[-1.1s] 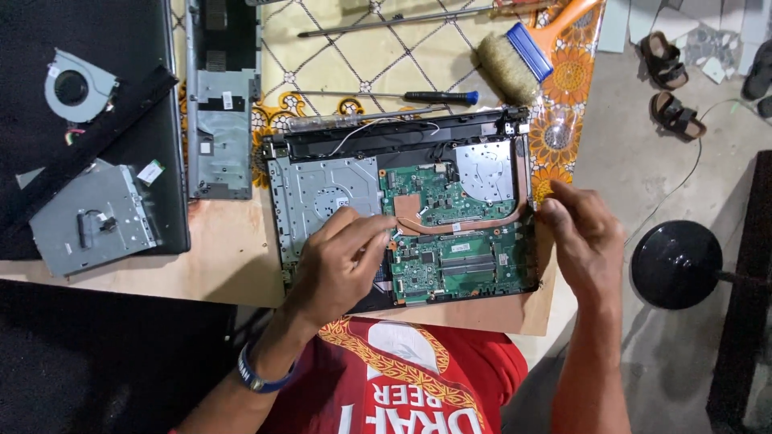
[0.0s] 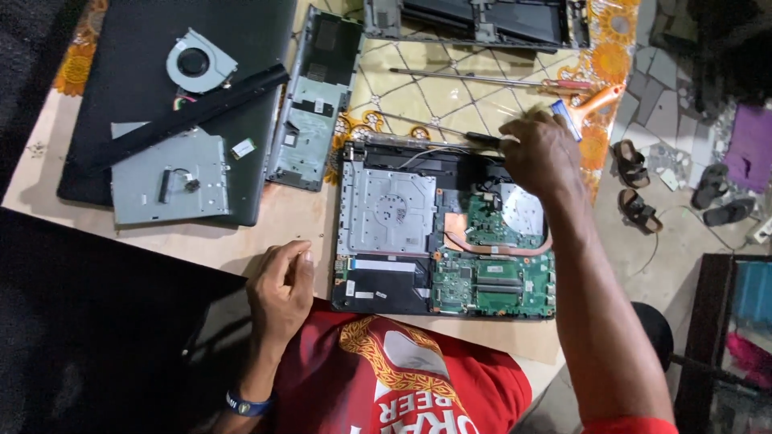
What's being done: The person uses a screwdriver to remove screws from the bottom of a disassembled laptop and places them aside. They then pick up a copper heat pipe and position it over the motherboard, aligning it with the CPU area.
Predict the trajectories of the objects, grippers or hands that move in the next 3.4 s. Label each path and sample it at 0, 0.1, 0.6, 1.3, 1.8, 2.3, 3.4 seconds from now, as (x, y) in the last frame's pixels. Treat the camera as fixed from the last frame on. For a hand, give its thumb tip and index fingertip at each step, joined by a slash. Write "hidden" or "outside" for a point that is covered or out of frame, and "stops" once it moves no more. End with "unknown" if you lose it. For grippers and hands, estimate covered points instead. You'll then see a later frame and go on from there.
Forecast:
screwdriver with black and blue handle: (468, 135) (468, 135) (479, 125) (649, 240) (599, 246) (588, 247) (580, 258)
left hand: (305, 251)/(309, 245) (304, 246)/(306, 242) (291, 218)/(294, 213) (284, 145)/(291, 139) (286, 138)/(299, 130) (306, 131)/(305, 137) (425, 214)/(424, 213)
right hand: (504, 141)/(501, 135) (505, 144)/(500, 140) (518, 128)/(519, 133) (752, 288)/(721, 273) (693, 282)/(672, 271) (684, 285)/(669, 276) (709, 300)/(677, 287)

